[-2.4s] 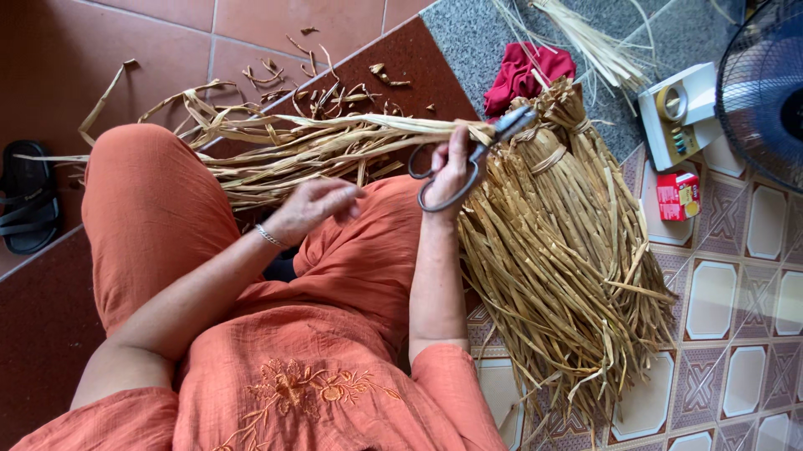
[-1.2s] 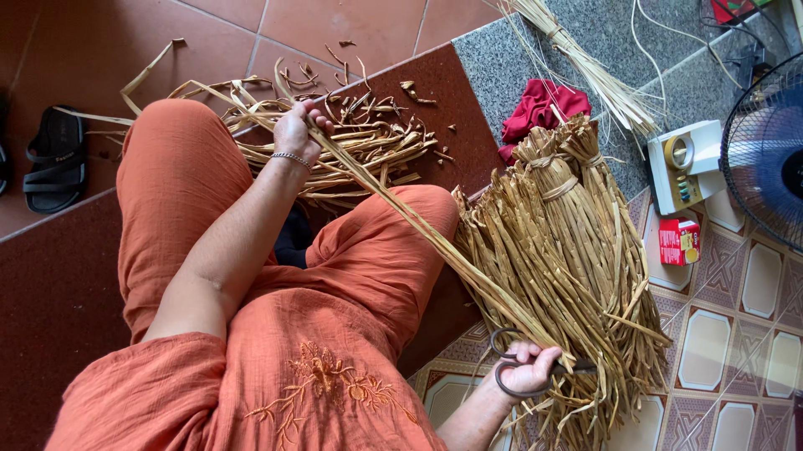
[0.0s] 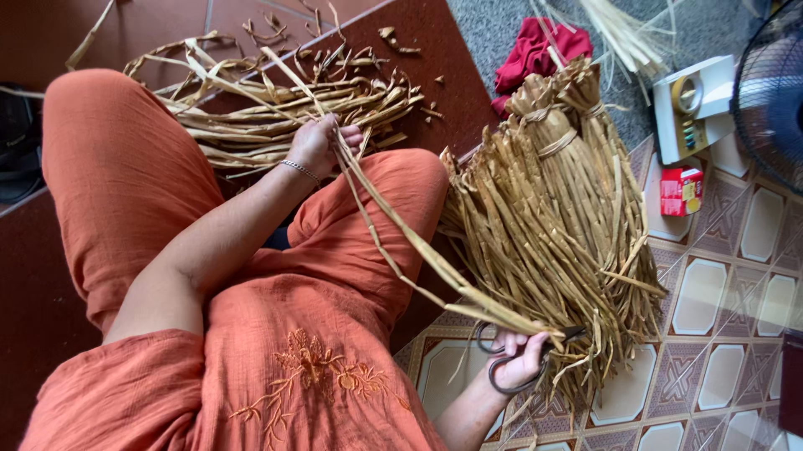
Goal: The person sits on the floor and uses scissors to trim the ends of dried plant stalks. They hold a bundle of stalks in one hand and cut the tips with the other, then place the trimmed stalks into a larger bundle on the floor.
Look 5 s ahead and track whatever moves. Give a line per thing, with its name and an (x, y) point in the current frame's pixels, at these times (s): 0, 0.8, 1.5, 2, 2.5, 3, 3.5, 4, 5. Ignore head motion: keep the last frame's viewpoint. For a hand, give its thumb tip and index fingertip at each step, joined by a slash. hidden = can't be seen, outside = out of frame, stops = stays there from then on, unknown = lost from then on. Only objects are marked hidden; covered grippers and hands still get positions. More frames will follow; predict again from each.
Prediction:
black metal scissors: (532, 347) (353, 168) (336, 149) (359, 143) (361, 137) (341, 143) (362, 136) (376, 127) (373, 132)
small bunch of dried stalks: (414, 244) (249, 102) (268, 130) (259, 119) (222, 109) (235, 131) (235, 125) (225, 137) (221, 147)
left hand: (332, 110)/(341, 119) (273, 48)/(268, 27) (299, 116)/(309, 105) (292, 97)/(286, 92) (232, 56)/(246, 63) (253, 80)/(266, 90) (252, 86)/(265, 98) (247, 120)/(258, 131) (239, 130)/(248, 142)
right hand: (549, 337)/(533, 330) (346, 175)/(339, 140) (329, 138)/(323, 132) (371, 128)/(339, 132) (373, 123)/(339, 117) (336, 123)/(317, 124) (377, 120)/(339, 116) (406, 119)/(355, 103) (394, 117)/(351, 111)

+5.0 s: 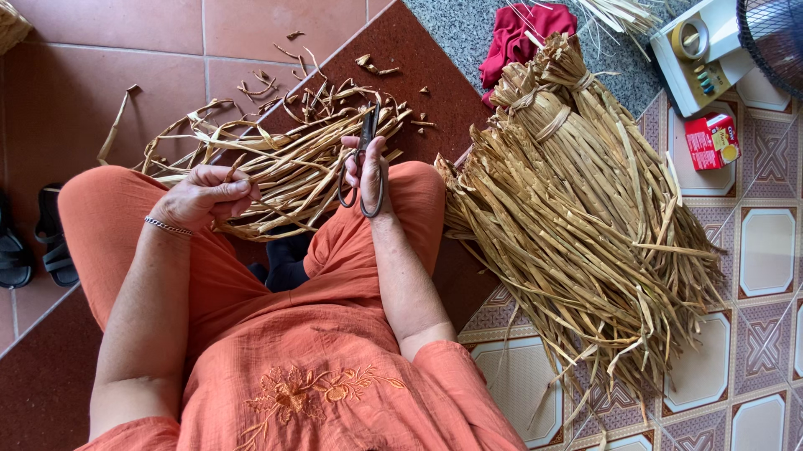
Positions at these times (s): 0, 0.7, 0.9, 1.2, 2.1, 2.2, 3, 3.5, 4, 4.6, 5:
black metal scissors: (366, 155) (359, 163) (341, 175) (352, 175) (691, 360) (717, 381) (610, 336) (513, 278) (471, 249) (389, 172) (350, 178)
small bunch of dried stalks: (232, 200) (238, 179) (302, 168) (327, 182) (522, 235) (553, 244) (549, 247) hidden hidden hidden hidden
small bunch of dried stalks: hidden hidden hidden hidden hidden hidden hidden hidden hidden (293, 192) (289, 163)
left hand: (242, 182)/(253, 191) (231, 148)/(251, 128) (305, 184)/(308, 133) (329, 198)/(318, 135) (422, 198)/(417, 161) (463, 199)/(464, 165) (505, 189)/(510, 157) (470, 138)/(455, 109) (309, 207)/(289, 152) (313, 195)/(306, 192) (292, 166)/(304, 170)
right hand: (382, 137)/(342, 140) (341, 151)/(338, 155) (319, 173)/(319, 165) (330, 168)/(334, 171) (708, 340)/(691, 345) (738, 357)/(721, 362) (606, 314)/(611, 312) (497, 263)/(505, 254) (460, 237)/(454, 232) (383, 161)/(373, 162) (336, 163)/(333, 173)

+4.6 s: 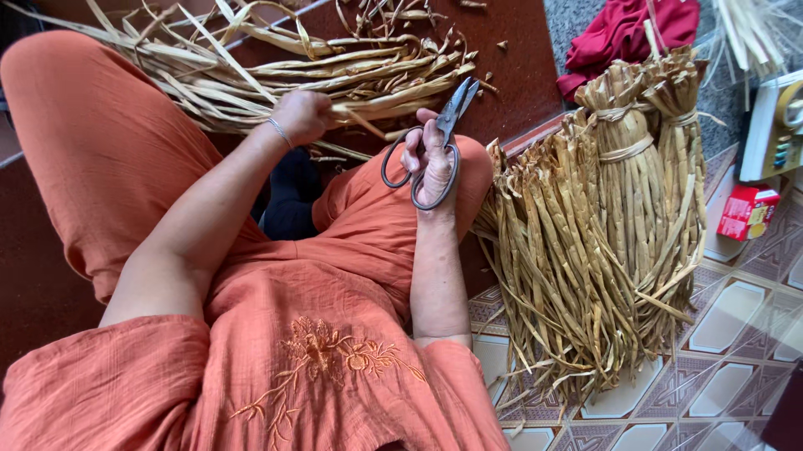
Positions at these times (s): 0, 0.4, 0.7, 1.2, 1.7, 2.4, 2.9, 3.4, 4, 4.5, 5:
black metal scissors: (437, 140) (390, 129) (392, 121) (377, 149) (389, 151) (386, 150) (378, 145) (373, 143) (384, 138) (375, 135) (366, 130)
small bunch of dried stalks: (314, 110) (324, 83) (354, 120) (341, 122) (345, 108) (327, 98) (324, 115) (324, 115) (327, 114) (332, 114) (322, 117)
left hand: (336, 122)/(329, 115) (327, 89)/(338, 96) (351, 152)/(355, 147) (327, 42)/(331, 35) (359, 74)/(369, 65) (357, 79)/(358, 75) (360, 106)/(360, 98) (356, 103)/(356, 100) (358, 106)/(358, 100) (347, 92)/(350, 74) (349, 94)/(351, 87)
right hand: (435, 127)/(422, 120) (382, 108)/(371, 114) (356, 107)/(375, 104) (347, 144)/(360, 136) (367, 133)/(370, 128) (368, 130)/(369, 118) (373, 132)/(362, 114) (371, 128)/(357, 136) (400, 120)/(368, 123) (368, 125)/(362, 108) (357, 125)/(359, 110)

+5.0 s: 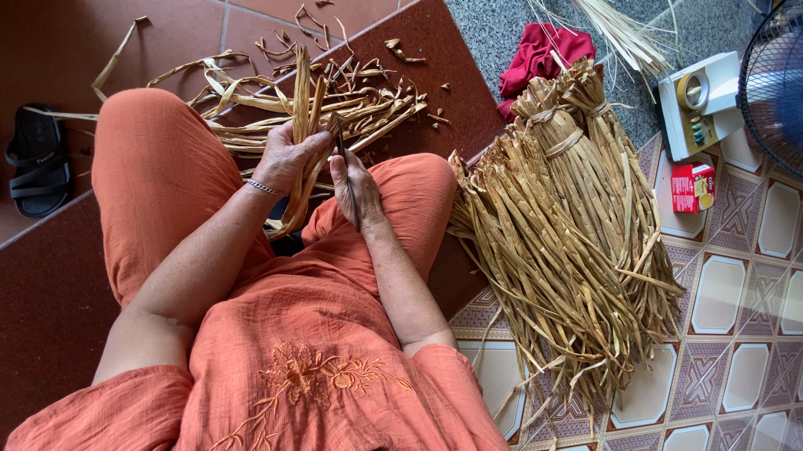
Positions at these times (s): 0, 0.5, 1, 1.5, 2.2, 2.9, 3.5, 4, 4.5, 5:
black metal scissors: (344, 163) (345, 163) (362, 157) (375, 158) (364, 155) (372, 154) (344, 164) (346, 165) (361, 156) (374, 157)
small bunch of dried stalks: (305, 157) (308, 156) (310, 157) (312, 162) (322, 161) (313, 165) (294, 159) (299, 157) (307, 160) (319, 162)
left hand: (325, 134)/(326, 129) (327, 134)/(328, 134) (327, 138)/(331, 135) (327, 145)/(341, 142) (343, 161)/(342, 154) (338, 151)/(340, 148) (321, 134)/(321, 131) (326, 135)/(326, 132) (332, 146)/(335, 133) (329, 163)/(346, 129)
right hand: (335, 156)/(335, 149) (340, 155)/(338, 162) (352, 143)/(343, 158) (355, 144)/(358, 145) (339, 147)/(352, 136) (347, 144)/(355, 132) (340, 152)/(332, 144) (337, 155)/(334, 155) (348, 143)/(340, 152) (355, 144)/(359, 142)

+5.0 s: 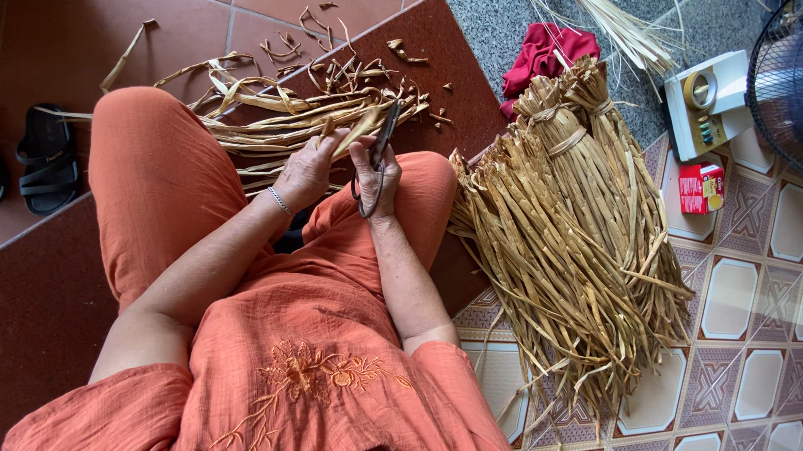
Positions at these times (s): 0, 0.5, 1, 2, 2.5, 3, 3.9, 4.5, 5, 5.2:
black metal scissors: (375, 155) (372, 156) (366, 155) (347, 164) (345, 163) (344, 163) (354, 163) (361, 156) (358, 160) (372, 153)
small bunch of dried stalks: (320, 160) (306, 151) (307, 157) (292, 160) (292, 161) (292, 161) (294, 167) (308, 174) (312, 179) (316, 179)
left hand: (330, 162)/(347, 128) (338, 157)/(298, 79) (340, 143)/(342, 127) (326, 131)/(326, 127) (325, 129)/(327, 126) (326, 131)/(326, 129) (328, 142)/(328, 140) (321, 159)/(311, 88) (318, 154)/(324, 103) (330, 153)/(343, 122)
right hand: (355, 143)/(359, 140) (352, 147)/(354, 152) (349, 144)/(346, 149) (339, 151)/(334, 161) (340, 153)/(329, 153) (340, 157)/(332, 156) (358, 147)/(339, 164) (336, 151)/(338, 149) (337, 156)/(335, 149) (347, 148)/(347, 144)

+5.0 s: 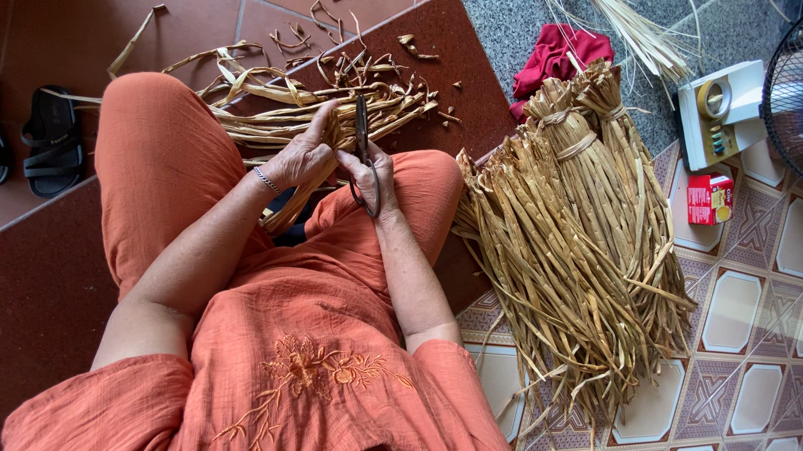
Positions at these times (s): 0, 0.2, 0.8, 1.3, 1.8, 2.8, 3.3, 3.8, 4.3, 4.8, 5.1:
black metal scissors: (364, 155) (378, 149) (394, 148) (495, 192) (581, 298) (572, 330) (573, 330) (571, 352) (510, 344) (550, 277) (417, 184)
small bunch of dried stalks: (316, 173) (320, 173) (338, 156) (367, 140) (434, 171) (460, 197) (452, 189) (403, 233) (386, 195) (326, 161) (323, 166)
left hand: (323, 148)/(331, 97) (336, 147)/(350, 116) (342, 153)/(346, 110) (344, 115)/(360, 128) (280, 79)/(308, 90) (343, 120)/(347, 126) (309, 122)/(305, 147) (359, 95)/(366, 102) (312, 5)/(331, 15) (367, 64)/(374, 74) (377, 92)/(380, 88)
right hand: (342, 150)/(341, 143) (353, 143)/(353, 139) (378, 138)/(380, 148) (483, 173)/(475, 171) (602, 281)/(571, 293) (599, 315)/(568, 324) (601, 316)/(570, 324) (567, 351)/(560, 336) (504, 329)/(497, 323) (550, 262)/(556, 239) (424, 182)/(407, 147)

